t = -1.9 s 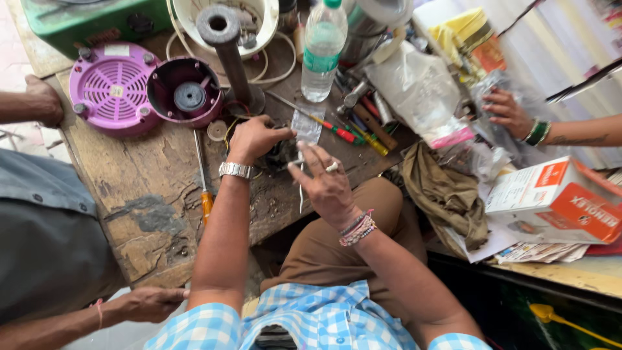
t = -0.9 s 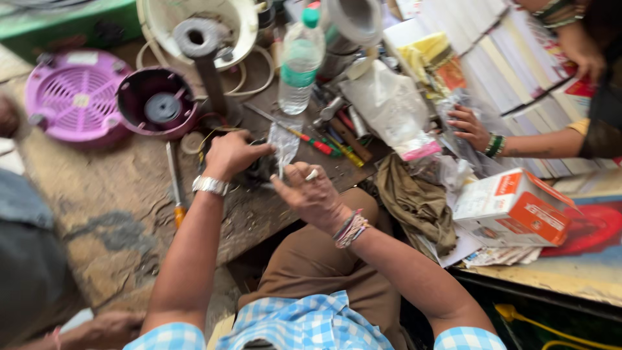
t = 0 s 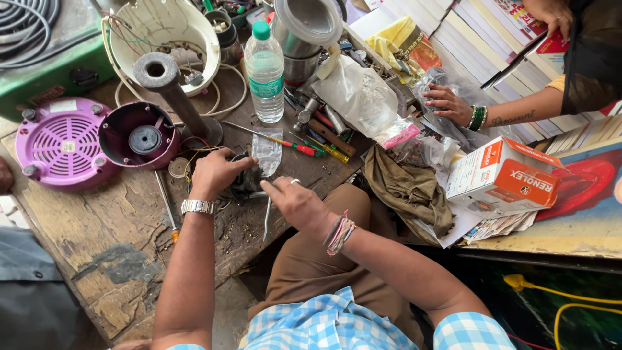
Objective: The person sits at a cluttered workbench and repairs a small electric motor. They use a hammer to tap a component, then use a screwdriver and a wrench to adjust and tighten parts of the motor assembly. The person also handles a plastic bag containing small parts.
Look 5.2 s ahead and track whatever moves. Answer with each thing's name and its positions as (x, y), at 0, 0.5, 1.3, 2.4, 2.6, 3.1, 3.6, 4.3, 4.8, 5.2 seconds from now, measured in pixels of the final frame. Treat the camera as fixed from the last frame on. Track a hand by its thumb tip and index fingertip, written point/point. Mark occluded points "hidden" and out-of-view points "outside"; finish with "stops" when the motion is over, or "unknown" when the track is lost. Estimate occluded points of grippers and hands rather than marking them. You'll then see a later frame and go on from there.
metal T-handle socket wrench: (265, 196) (269, 196) (270, 193) (264, 197) (261, 197) (267, 196) (263, 199) (272, 213) (273, 211) (285, 208)
right hand: (278, 201)/(263, 181) (264, 203)/(265, 164) (271, 202)/(267, 177) (279, 210)/(260, 188) (280, 202)/(266, 186) (269, 205)/(261, 187) (266, 199)/(266, 186) (284, 203)/(275, 195) (288, 224)/(274, 215) (301, 211)/(296, 208)

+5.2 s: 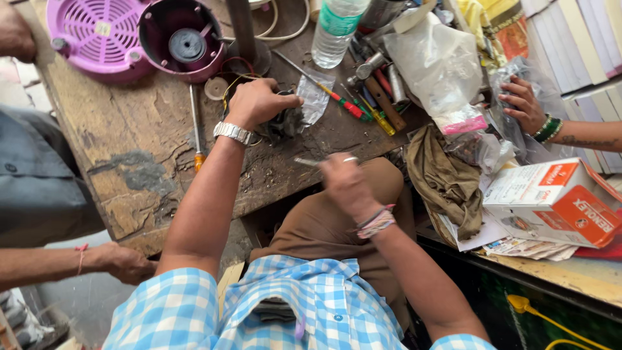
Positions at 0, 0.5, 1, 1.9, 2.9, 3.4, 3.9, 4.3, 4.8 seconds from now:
metal T-handle socket wrench: (313, 163) (317, 150) (305, 145) (305, 143) (302, 143) (307, 143) (309, 145) (303, 144) (307, 141)
right hand: (328, 172)/(324, 167) (332, 160)/(331, 149) (325, 153)/(311, 143) (315, 137)/(318, 119) (320, 144)/(315, 132) (316, 161)/(303, 133) (307, 139)/(326, 124) (320, 148)/(308, 128) (309, 150)/(318, 117)

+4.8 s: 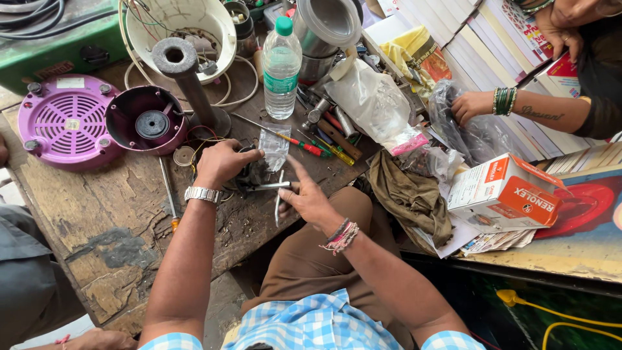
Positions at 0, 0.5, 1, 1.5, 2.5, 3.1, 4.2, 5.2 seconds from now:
metal T-handle socket wrench: (277, 186) (272, 190) (279, 189) (276, 189) (281, 188) (278, 190) (276, 190) (293, 179)
left hand: (264, 154)/(240, 148) (263, 153)/(240, 152) (262, 153)/(240, 154) (264, 155)/(241, 157) (265, 155)/(242, 156) (265, 156)/(242, 155) (267, 155)/(244, 154) (270, 183)/(248, 166)
right hand: (280, 194)/(283, 162) (292, 194)/(280, 181) (273, 195)/(291, 149) (280, 184)/(286, 180) (281, 188)/(294, 164) (281, 186)/(289, 184) (291, 192)/(283, 174) (301, 186)/(302, 176)

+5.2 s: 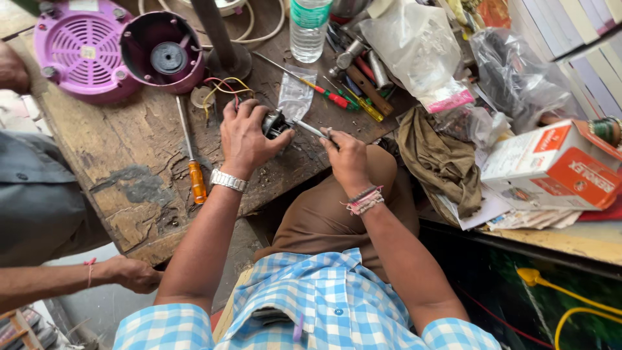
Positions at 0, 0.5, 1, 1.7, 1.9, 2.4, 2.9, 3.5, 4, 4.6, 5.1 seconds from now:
metal T-handle socket wrench: (315, 131) (302, 128) (309, 134) (309, 136) (307, 129) (337, 118) stops
left hand: (290, 134)/(268, 112) (290, 136)/(270, 114) (290, 137)/(272, 118) (289, 138)/(271, 118) (290, 133)/(271, 114) (290, 116)/(267, 108) (284, 102)/(268, 111) stops
right hand: (322, 139)/(324, 129) (317, 143)/(308, 126) (323, 114)/(314, 135) (319, 123)/(309, 136) (317, 117)/(309, 134) (335, 126)/(349, 95) (272, 144)/(302, 113) (273, 135)/(302, 108) (277, 157)/(291, 105) (279, 154)/(295, 107) (278, 154)/(289, 109)

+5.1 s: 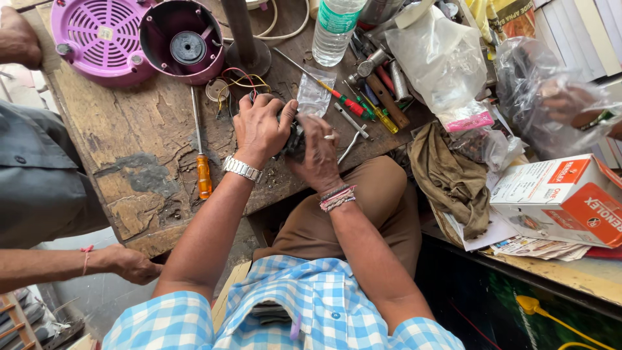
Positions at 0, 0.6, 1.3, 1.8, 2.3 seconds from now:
small electric motor with wires: (291, 136) (290, 134) (272, 123) stops
left hand: (295, 105)/(283, 111) (294, 102)/(285, 108) (303, 156)/(298, 144) unknown
right hand: (288, 156)/(304, 113) (286, 157)/(306, 110) (342, 145)/(341, 129) (380, 202)/(385, 187) (419, 263)/(427, 252)

